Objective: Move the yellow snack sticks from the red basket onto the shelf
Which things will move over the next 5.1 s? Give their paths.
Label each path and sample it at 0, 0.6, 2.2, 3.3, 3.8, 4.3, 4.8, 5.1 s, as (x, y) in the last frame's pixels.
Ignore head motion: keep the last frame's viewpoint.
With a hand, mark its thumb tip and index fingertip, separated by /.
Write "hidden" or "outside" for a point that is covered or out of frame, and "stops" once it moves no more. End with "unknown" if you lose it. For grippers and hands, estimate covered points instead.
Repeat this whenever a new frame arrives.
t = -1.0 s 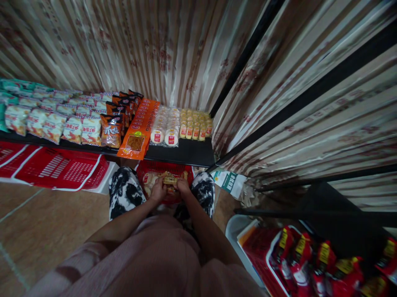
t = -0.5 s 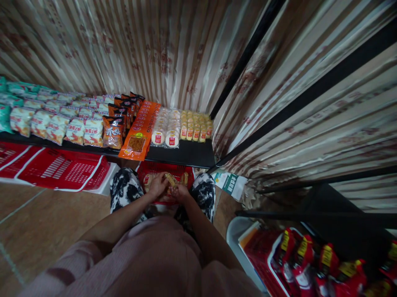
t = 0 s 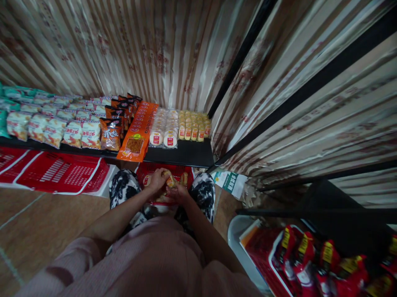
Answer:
yellow snack stick packet: (169, 180) (173, 180) (196, 154) (207, 147) (208, 140) stops
left hand: (168, 174)/(168, 173) (169, 172)/(167, 173) (199, 156)/(195, 157) (198, 147)/(205, 139) stops
right hand: (174, 182)/(171, 184) (180, 179)/(178, 180) (205, 157)/(206, 151) (209, 146)/(214, 143) (209, 141)/(215, 137) (210, 139)/(210, 137) (209, 140)/(210, 135) (208, 140)/(206, 138)

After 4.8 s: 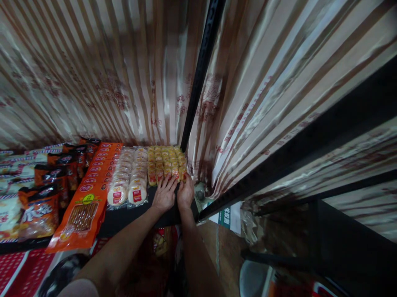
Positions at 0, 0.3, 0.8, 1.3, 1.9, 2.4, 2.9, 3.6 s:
left hand: (173, 193)/(178, 181) (173, 193)/(178, 181) (173, 192)/(178, 181) (175, 191)/(178, 181) (175, 192)/(178, 181) (176, 194)/(180, 183) (169, 227)/(173, 212) (123, 284)/(130, 273)
right hand: (184, 182)/(185, 174) (183, 182)/(180, 179) (183, 184)/(179, 176) (181, 185)/(181, 174) (180, 185)/(181, 174) (181, 188)/(177, 178) (174, 212)/(176, 201) (143, 279)/(136, 273)

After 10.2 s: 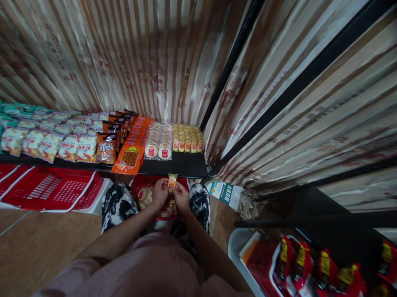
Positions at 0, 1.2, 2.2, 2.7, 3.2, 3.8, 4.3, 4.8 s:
yellow snack stick packet: (172, 181) (177, 167) (179, 156) (178, 152) (177, 150) stops
left hand: (165, 186)/(169, 182) (170, 172)/(174, 167) (175, 164)/(178, 160) (177, 159)/(180, 157) (178, 157)/(179, 154) stops
right hand: (173, 188)/(173, 183) (179, 171)/(179, 167) (181, 160)/(181, 156) (181, 156)/(181, 152) (180, 153)/(180, 150) (180, 152)/(180, 149) (180, 156)/(178, 149) (180, 156)/(178, 150)

